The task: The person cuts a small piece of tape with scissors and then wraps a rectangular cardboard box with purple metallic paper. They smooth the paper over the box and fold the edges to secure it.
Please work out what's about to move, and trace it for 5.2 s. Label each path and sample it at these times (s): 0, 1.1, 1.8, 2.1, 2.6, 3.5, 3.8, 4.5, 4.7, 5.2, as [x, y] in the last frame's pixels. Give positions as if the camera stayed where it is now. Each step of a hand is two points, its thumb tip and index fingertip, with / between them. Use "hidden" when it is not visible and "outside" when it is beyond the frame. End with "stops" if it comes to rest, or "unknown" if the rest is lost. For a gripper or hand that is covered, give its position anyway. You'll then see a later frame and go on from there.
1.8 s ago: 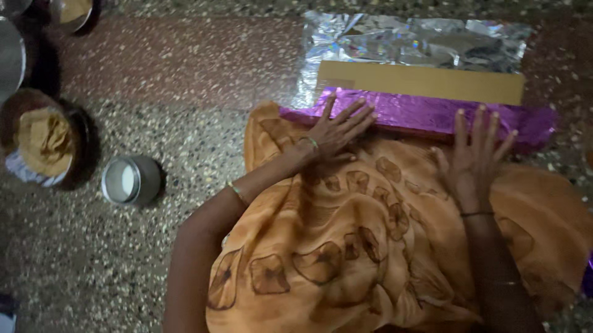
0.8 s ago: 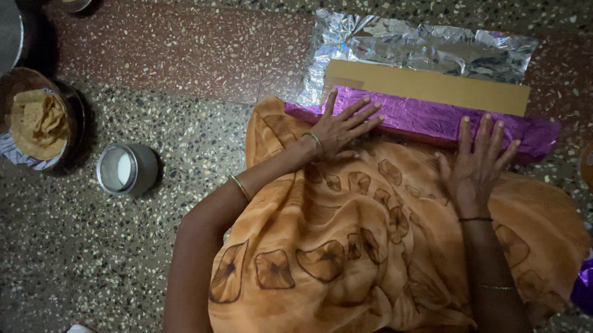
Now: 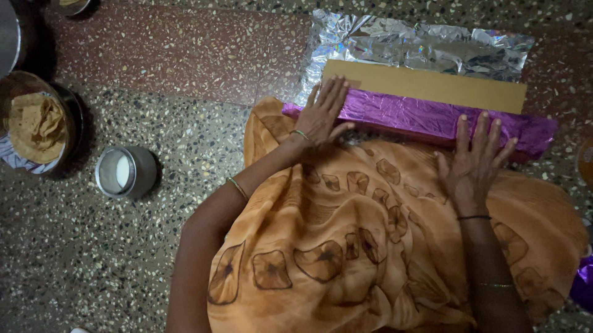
left hand: [354, 124]/[344, 83] [355, 150]/[360, 105] [350, 142]/[351, 99] [348, 140]/[348, 100] [344, 140]/[345, 103] [340, 136]/[340, 103] [337, 132]/[336, 101] [336, 127]/[332, 98] [336, 126]/[332, 98] [334, 123]/[334, 97]
right hand: [436, 156]/[465, 117] [437, 155]/[464, 115] [443, 152]/[470, 112] [445, 150]/[471, 113] [448, 147]/[472, 111] [449, 145]/[471, 109] [449, 145]/[471, 109] [449, 144]/[472, 108] [450, 143]/[473, 107] [453, 138]/[474, 101]

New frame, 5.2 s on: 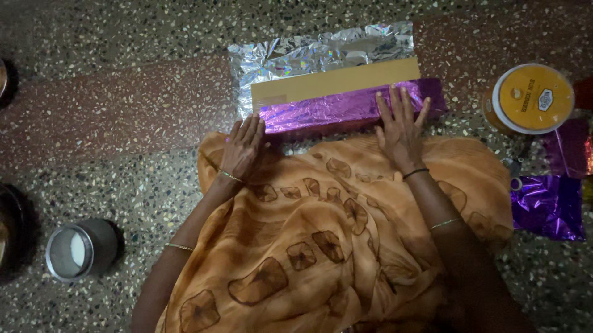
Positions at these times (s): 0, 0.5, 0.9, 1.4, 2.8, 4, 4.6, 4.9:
purple and silver metallic wrapping paper: [340, 108] [337, 103] [337, 92] stops
left hand: [267, 143]/[260, 120] [263, 141]/[259, 118] [257, 128]/[257, 104] [257, 122]/[256, 99] [256, 124]/[260, 100] stops
right hand: [377, 130]/[379, 95] [376, 127]/[380, 91] [377, 114]/[384, 75] [379, 110]/[386, 68] [379, 111]/[385, 73] stops

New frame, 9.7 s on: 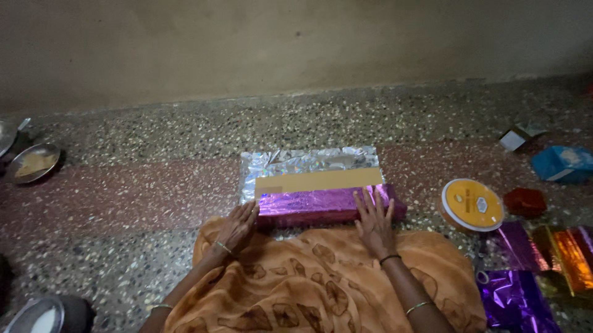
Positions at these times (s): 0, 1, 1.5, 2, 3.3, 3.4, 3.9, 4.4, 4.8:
left hand: [250, 224]/[255, 205] [250, 220]/[256, 203] [302, 223]/[305, 205] [286, 246]/[288, 214] [275, 226]/[272, 198] [275, 225]/[272, 197] [275, 226]/[271, 198] [274, 219]/[271, 197] [276, 229]/[271, 205]

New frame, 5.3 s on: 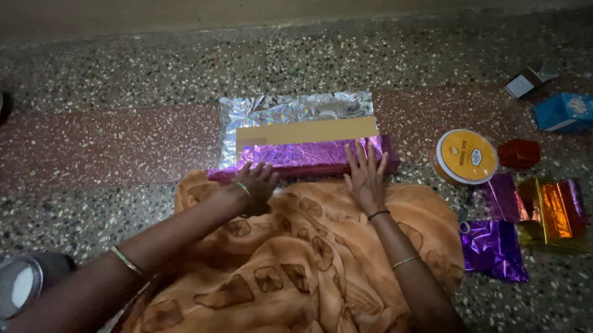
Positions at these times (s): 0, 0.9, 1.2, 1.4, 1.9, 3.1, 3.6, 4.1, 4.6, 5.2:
round plastic tub with yellow lid: [467, 156] [467, 156] [467, 156] [467, 156] [467, 156] [469, 154] [452, 158] [440, 166] stops
left hand: [269, 207]/[273, 171] [336, 188]/[327, 153] [333, 187]/[325, 151] [333, 192]/[324, 154] [335, 194]/[323, 155] [335, 192]/[324, 153] [335, 191]/[324, 152] [331, 191]/[325, 154] [318, 182]/[324, 155] [331, 191]/[324, 154]
right hand: [344, 176]/[347, 145] [348, 183]/[354, 149] [351, 179]/[356, 145] [364, 178]/[367, 144] [379, 170]/[398, 137] [497, 175]/[504, 172] [469, 185]/[477, 177] [469, 187]/[468, 186] [464, 193]/[464, 197] [461, 190]/[464, 193]

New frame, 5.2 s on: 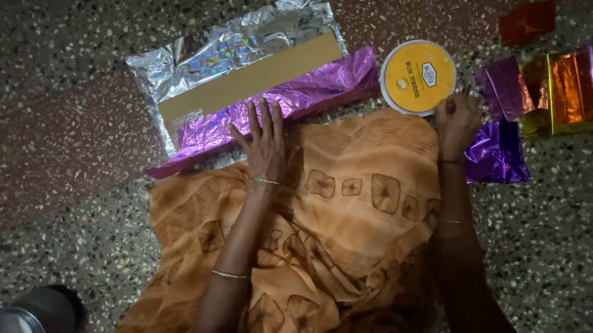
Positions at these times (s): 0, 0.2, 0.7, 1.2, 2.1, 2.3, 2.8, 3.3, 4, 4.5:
small piece of clear tape: hidden [444, 104] [434, 92] [329, 75] [334, 71] [333, 72] [337, 70] [338, 69] [334, 68] [330, 68]
left hand: [294, 144]/[273, 103] [291, 141]/[273, 103] [302, 150]/[277, 106] [279, 134]/[276, 106] [279, 138]/[279, 106] [281, 137]/[279, 105] [287, 142]/[279, 106] [284, 141]/[277, 105] [281, 134]/[278, 103] [280, 132]/[279, 103]
right hand: [445, 102]/[449, 106] [445, 107]/[449, 107] [439, 92]/[438, 90] [333, 85]/[334, 79] [337, 74]/[343, 69] [336, 74]/[342, 69] [338, 74]/[344, 64] [339, 73]/[349, 57] [336, 73]/[338, 64] [334, 76]/[330, 60]

